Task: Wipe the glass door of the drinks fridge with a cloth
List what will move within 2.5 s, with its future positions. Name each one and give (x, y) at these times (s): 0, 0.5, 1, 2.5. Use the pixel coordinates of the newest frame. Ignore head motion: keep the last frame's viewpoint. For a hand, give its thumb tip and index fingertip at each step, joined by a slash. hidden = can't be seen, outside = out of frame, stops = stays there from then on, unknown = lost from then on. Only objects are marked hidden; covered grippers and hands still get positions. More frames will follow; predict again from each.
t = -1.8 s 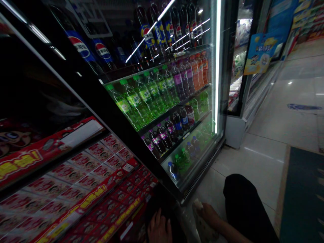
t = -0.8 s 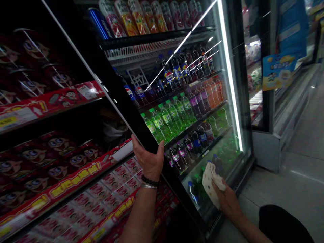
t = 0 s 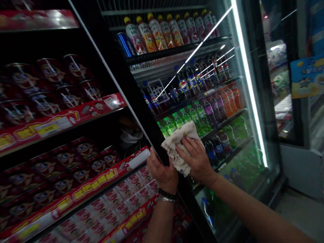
white spotted cloth: (181, 145) (129, 87) outside (191, 63)
right hand: (184, 161)/(175, 148) (143, 108)/(119, 90) (101, 28)/(98, 11) (152, 133)/(141, 125)

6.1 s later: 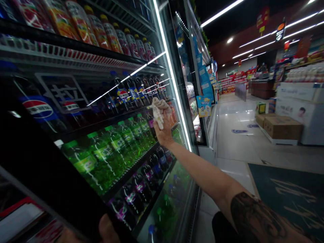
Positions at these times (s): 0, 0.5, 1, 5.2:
white spotted cloth: (160, 111) (189, 128) (160, 115) hidden
right hand: (155, 122)/(161, 112) (185, 126)/(187, 127) (157, 129)/(160, 118) unknown

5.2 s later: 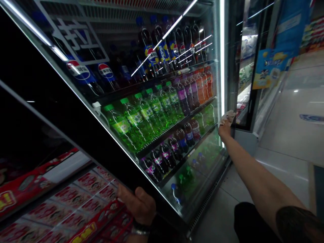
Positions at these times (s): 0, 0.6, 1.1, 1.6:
white spotted cloth: hidden (167, 195) (178, 147) (208, 137)

